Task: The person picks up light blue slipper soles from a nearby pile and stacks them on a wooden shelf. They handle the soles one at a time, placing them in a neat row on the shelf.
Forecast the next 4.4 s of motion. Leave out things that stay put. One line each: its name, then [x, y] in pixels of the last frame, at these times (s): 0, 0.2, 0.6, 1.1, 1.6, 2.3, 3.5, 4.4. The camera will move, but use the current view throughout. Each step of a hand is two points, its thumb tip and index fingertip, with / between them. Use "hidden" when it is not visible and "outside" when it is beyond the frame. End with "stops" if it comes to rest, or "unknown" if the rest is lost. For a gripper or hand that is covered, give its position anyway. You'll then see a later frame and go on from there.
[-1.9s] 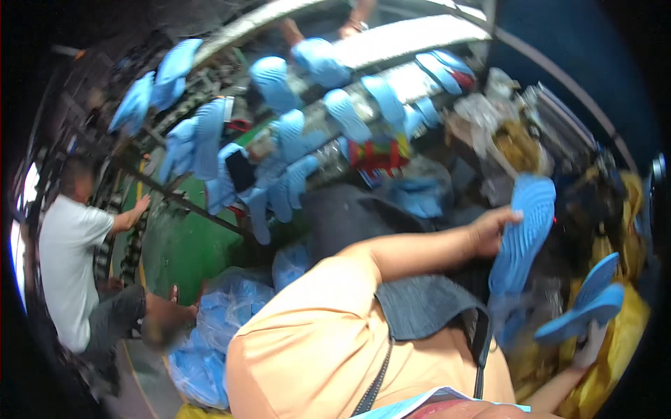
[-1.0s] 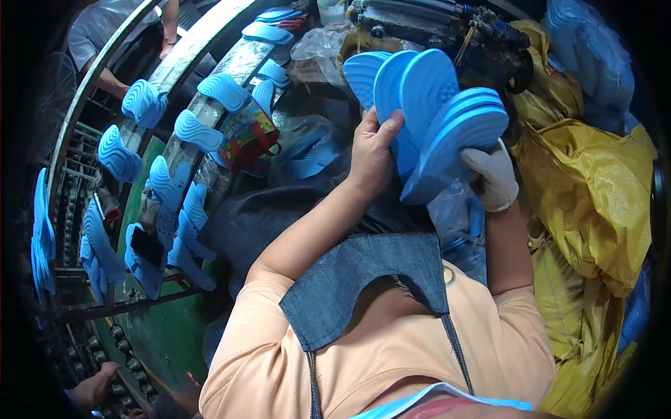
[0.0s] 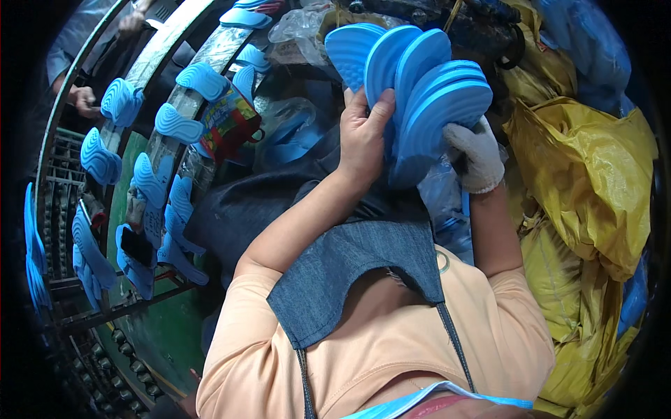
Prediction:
stack of light blue soles: [375, 84] [384, 84] [396, 79] [392, 76] [393, 77] [390, 72] [398, 68] [372, 128]
stack of light blue soles: [438, 120] [448, 110] [456, 109] [451, 108] [448, 107] [449, 106] [444, 112] [415, 121]
left hand: [388, 94]/[395, 84] [400, 97]/[404, 86] [410, 100]/[411, 90] [411, 98]/[409, 84] [413, 104]/[411, 88] [442, 164]/[415, 81] [435, 161]/[416, 91] [348, 152]/[388, 98]
right hand: [448, 127]/[445, 97] [457, 118]/[454, 84] [472, 121]/[460, 87] [467, 118]/[462, 80] [471, 116]/[459, 79] [447, 128]/[465, 82] [467, 150]/[501, 103] [440, 111]/[441, 87]

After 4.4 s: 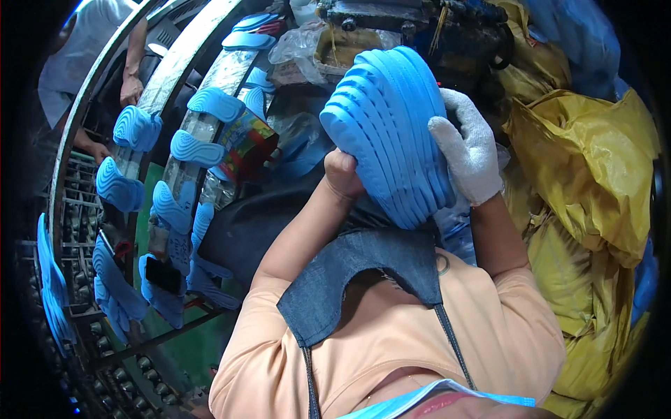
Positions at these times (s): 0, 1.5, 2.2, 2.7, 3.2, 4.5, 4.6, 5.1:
stack of light blue soles: [372, 141] [231, 142] [201, 159] [206, 154] [217, 147] [181, 188] [181, 189] [191, 184]
stack of light blue soles: [411, 131] [264, 111] [241, 129] [249, 129] [258, 124] [212, 102] stops
light blue sole: [216, 104] hidden [223, 90] [220, 115] [235, 108] hidden hidden hidden
light blue sole: [197, 150] [197, 150] [197, 150] [197, 150] [197, 150] [189, 152] [187, 153] [207, 140]
left hand: [352, 165]/[387, 111] [236, 117]/[245, 106] [207, 163]/[219, 138] [210, 157]/[224, 124] [219, 151]/[235, 119] [178, 180]/[187, 173] [178, 180]/[186, 173] [180, 171]/[192, 157]
right hand: [432, 120]/[433, 96] [268, 54]/[264, 50] [244, 82]/[250, 64] [258, 94]/[260, 88] [261, 93]/[264, 85] [198, 160]/[206, 141] [198, 160]/[207, 143] [207, 131]/[211, 125]

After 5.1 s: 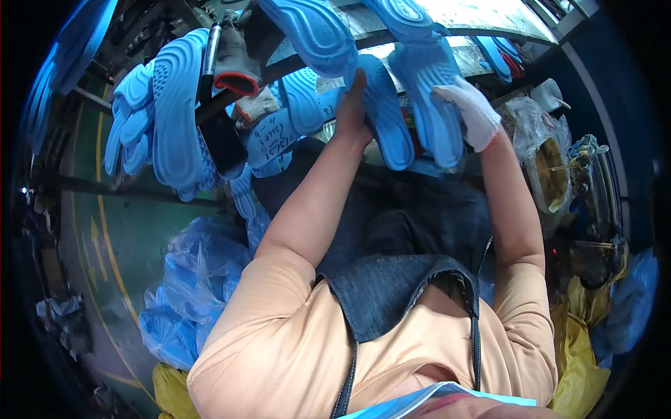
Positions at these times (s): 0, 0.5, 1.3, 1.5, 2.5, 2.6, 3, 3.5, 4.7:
stack of light blue soles: [384, 112] [402, 93] [383, 90] [388, 80] stops
light blue sole: [432, 100] [402, 85] hidden hidden hidden hidden hidden hidden hidden
light blue sole: hidden hidden hidden hidden [582, 195] [582, 195] [607, 161] hidden hidden
left hand: [356, 72]/[372, 73] [355, 39]/[369, 41] [385, 58]/[361, 45] [375, 54]/[353, 49] [541, 151]/[539, 158] [515, 121]/[510, 114] [454, 70]/[431, 45] [453, 79]/[428, 51] [573, 184]/[574, 203]
right hand: [431, 88]/[425, 79] [385, 68]/[394, 62] [428, 88]/[421, 69] [474, 125]/[464, 99] [610, 178]/[605, 169] [608, 177]/[600, 168] [617, 161]/[612, 157] unknown

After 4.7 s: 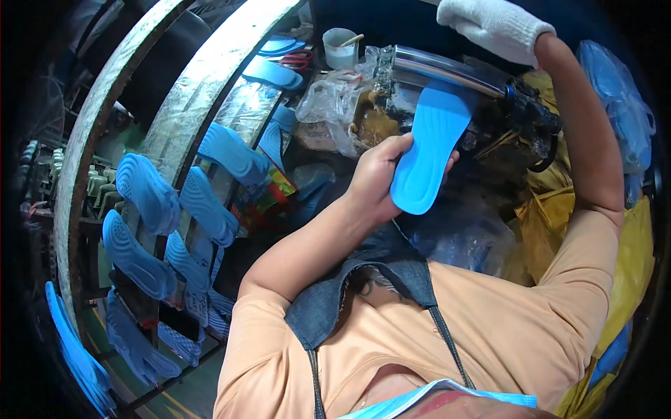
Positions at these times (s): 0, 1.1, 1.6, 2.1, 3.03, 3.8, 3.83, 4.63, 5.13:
light blue sole: [431, 147] outside outside hidden hidden hidden hidden hidden hidden
light blue sole: hidden hidden hidden [368, 192] [437, 42] outside outside hidden hidden
light blue sole: hidden hidden hidden hidden hidden hidden hidden [410, 170] [430, 104]
left hand: [407, 136]/[438, 139] [218, 200]/[208, 197] [215, 208]/[208, 200] [328, 197]/[378, 174] [247, 140]/[217, 139] [251, 147]/[222, 138] [250, 148]/[221, 139] [381, 170]/[412, 147] [288, 154]/[276, 145]
right hand: [459, 31]/[448, 23] outside outside outside [453, 32]/[447, 31] outside outside [426, 15]/outside [438, 52]/[434, 56]

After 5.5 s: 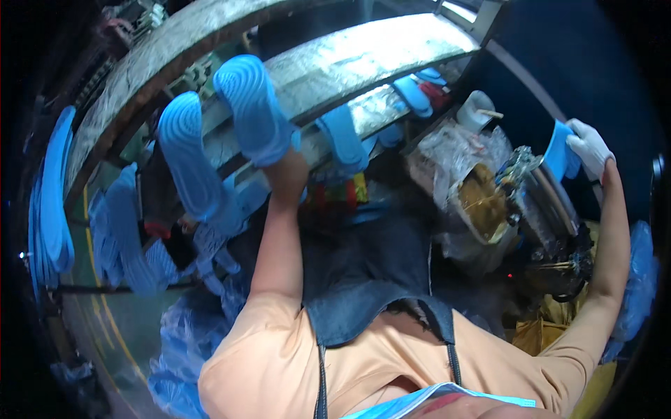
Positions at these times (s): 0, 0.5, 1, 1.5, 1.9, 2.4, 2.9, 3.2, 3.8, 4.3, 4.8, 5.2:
light blue sole: [561, 150] outside outside stops
light blue sole: hidden hidden [317, 180] [503, 255] [537, 230] [569, 148] outside outside stops
light blue sole: hidden hidden hidden hidden hidden hidden hidden hidden [491, 251] [519, 206] [554, 105] outside
left hand: [300, 151]/[286, 133] [295, 145]/[288, 126] [313, 164]/[311, 145] [508, 238]/[514, 249] [426, 178]/[417, 168] [369, 135]/[339, 120] [366, 140]/[339, 120] [351, 138]/[336, 119] [481, 237]/[506, 240] [388, 166]/[377, 149] [297, 156]/[284, 139] [295, 160]/[285, 146]
right hand: [572, 137]/[567, 135] outside outside [583, 160]/[578, 143] [561, 180]/[551, 175] [585, 133]/[580, 129] outside outside [586, 151]/[577, 135] [552, 178]/[544, 175] [575, 96]/[567, 92] outside

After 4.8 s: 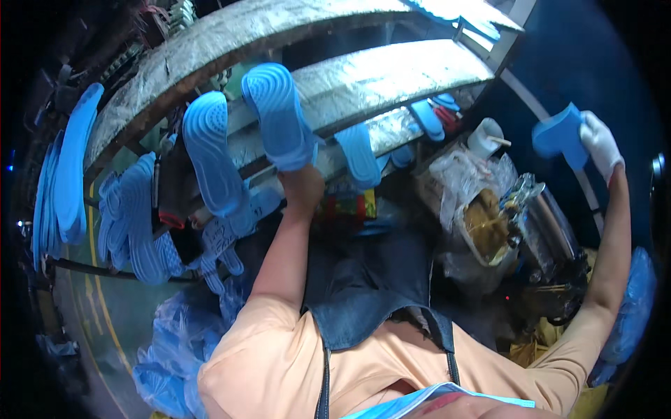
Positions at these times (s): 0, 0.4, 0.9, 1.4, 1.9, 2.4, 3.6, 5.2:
light blue sole: [561, 136] outside [375, 10] [375, 10] [375, 10] [375, 10] [375, 10] hidden
left hand: [313, 167]/[302, 150] [310, 171]/[302, 156] [311, 172]/[303, 156] [309, 169]/[297, 148] [309, 168]/[298, 152] [309, 168]/[299, 153] [308, 170]/[302, 155] [370, 155]/[344, 136]
right hand: [581, 128]/[574, 124] outside outside [468, 22]/outside [450, 18]/outside outside [429, 41]/outside [559, 206]/[552, 202]

